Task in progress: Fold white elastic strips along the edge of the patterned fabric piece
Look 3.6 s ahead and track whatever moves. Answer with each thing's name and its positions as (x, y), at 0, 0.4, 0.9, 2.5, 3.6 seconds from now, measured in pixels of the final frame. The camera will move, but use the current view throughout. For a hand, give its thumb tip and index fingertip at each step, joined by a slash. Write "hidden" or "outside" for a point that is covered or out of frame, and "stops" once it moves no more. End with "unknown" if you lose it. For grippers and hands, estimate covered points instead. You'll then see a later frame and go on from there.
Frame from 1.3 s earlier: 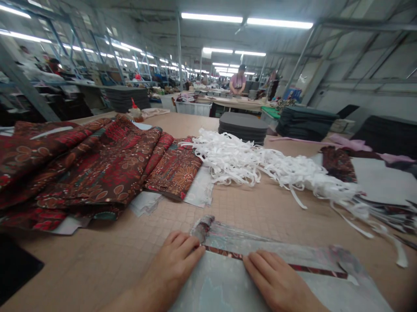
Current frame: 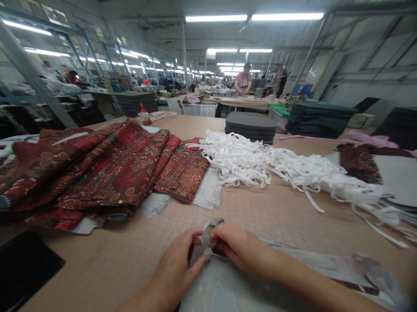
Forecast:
patterned fabric piece with grey backing: (261, 288) (259, 289) (258, 289) (322, 304) outside
left hand: (200, 254)/(201, 235) (205, 256)/(209, 257) (205, 256)/(212, 252) (270, 264)/(285, 273) (359, 295)/(369, 292)
right hand: (222, 244)/(212, 247) (210, 239)/(210, 243) (214, 234)/(210, 236) (403, 305)/(370, 288) (375, 280)/(381, 286)

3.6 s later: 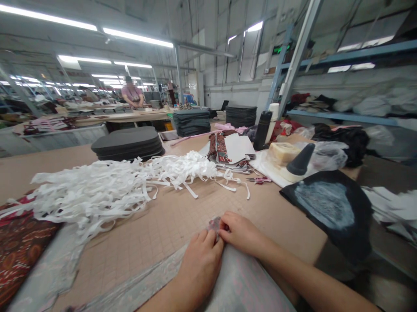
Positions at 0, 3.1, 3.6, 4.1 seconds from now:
patterned fabric piece with grey backing: (225, 282) outside (164, 291) (151, 293)
left hand: (217, 251)/(223, 241) outside unknown
right hand: (222, 231)/(223, 233) (171, 296)/(174, 303) outside outside

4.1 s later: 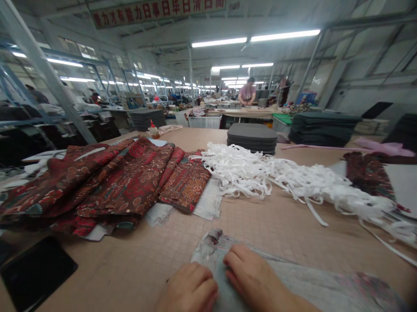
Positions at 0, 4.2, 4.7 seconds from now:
patterned fabric piece with grey backing: (290, 282) outside hidden
left hand: (208, 281)/(211, 285) (246, 281)/(261, 277) unknown
right hand: (233, 270)/(226, 272) outside unknown

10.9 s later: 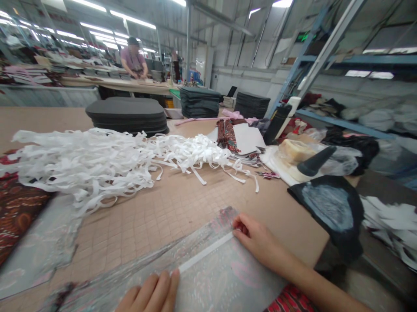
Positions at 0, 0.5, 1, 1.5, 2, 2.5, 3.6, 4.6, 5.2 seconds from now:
patterned fabric piece with grey backing: (208, 282) (202, 284) (219, 273) (227, 275) (231, 276) (189, 298) outside outside outside
white elastic strip: (207, 252) (196, 259) (214, 245) (234, 232) hidden hidden hidden hidden hidden
right hand: (239, 232)/(236, 232) (231, 255)/(223, 254) (251, 236)/(250, 243) (246, 240)/(239, 242) (244, 243)/(233, 236) (249, 238)/(233, 240) outside outside outside

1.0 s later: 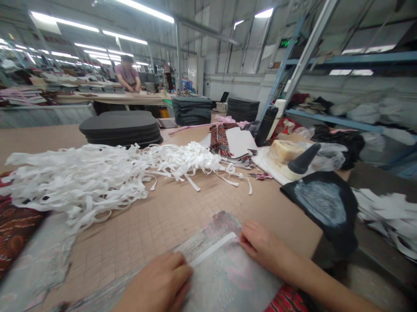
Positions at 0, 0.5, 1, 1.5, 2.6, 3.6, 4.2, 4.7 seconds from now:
patterned fabric piece with grey backing: (215, 279) (222, 280) (226, 281) (183, 307) outside outside outside outside
white elastic strip: (210, 251) (227, 237) hidden hidden hidden hidden hidden hidden
right hand: (245, 239)/(244, 246) (239, 243)/(233, 246) (238, 246)/(227, 240) (242, 241)/(227, 245) outside outside outside outside

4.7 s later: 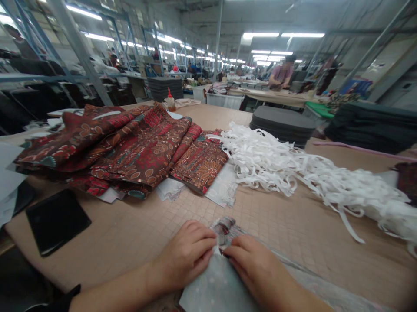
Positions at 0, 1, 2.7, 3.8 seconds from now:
patterned fabric piece with grey backing: (231, 288) (250, 293) outside outside
left hand: (211, 247)/(220, 247) (207, 245)/(214, 242) (301, 303)/outside outside
right hand: (231, 257)/(225, 259) (225, 240)/(219, 245) outside outside

